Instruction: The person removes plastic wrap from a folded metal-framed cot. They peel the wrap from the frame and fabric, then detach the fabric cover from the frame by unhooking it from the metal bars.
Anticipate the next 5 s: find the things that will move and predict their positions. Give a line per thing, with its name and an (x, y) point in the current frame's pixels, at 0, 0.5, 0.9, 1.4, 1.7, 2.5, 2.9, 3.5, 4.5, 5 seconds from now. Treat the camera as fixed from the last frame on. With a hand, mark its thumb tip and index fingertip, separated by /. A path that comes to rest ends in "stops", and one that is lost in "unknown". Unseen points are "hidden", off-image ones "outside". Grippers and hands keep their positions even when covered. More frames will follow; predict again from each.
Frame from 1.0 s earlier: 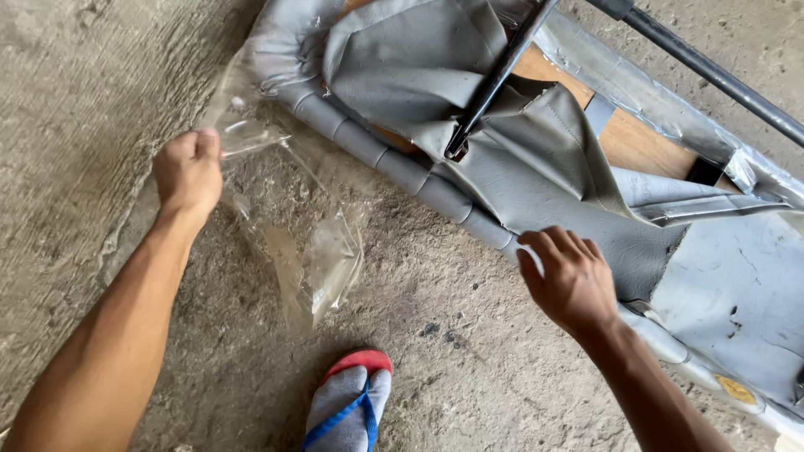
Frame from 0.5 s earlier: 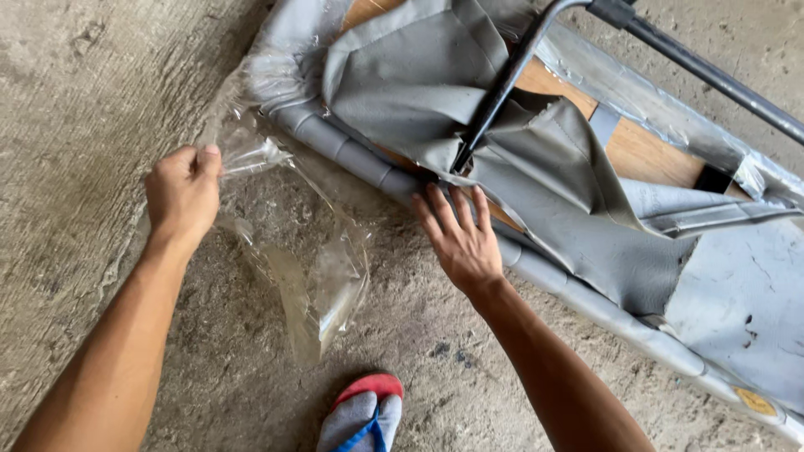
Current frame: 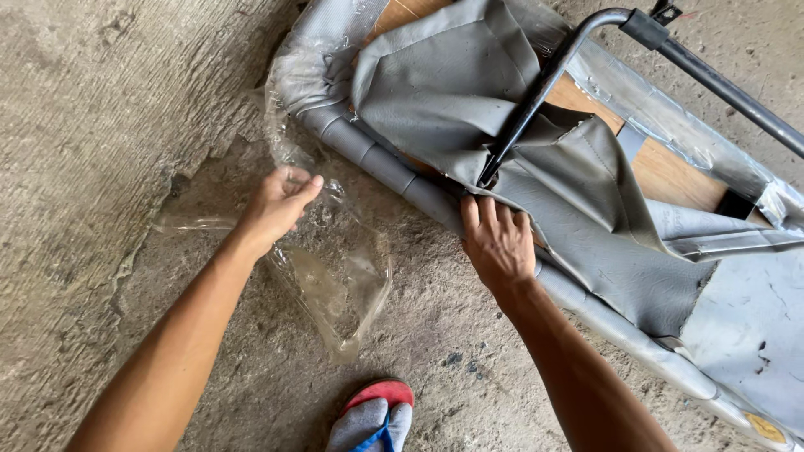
clear plastic wrap sheet: (320, 239) (315, 229) (394, 193) (430, 224) (422, 217) (400, 270) stops
gray padded cot with metal frame: (590, 201) (585, 153) (739, 102) (784, 105) (787, 95) (670, 169) (608, 208) (566, 260) (582, 267) (582, 267)
left hand: (318, 181)/(313, 183) (261, 143)/(255, 137) (270, 152)/(268, 149) (358, 315)/(359, 306) (345, 278)/(298, 232) unknown
right hand: (466, 235)/(475, 197) (489, 230)/(504, 192) (709, 126)/(723, 16) (723, 114)/(761, 80) (695, 166)/(727, 128) unknown

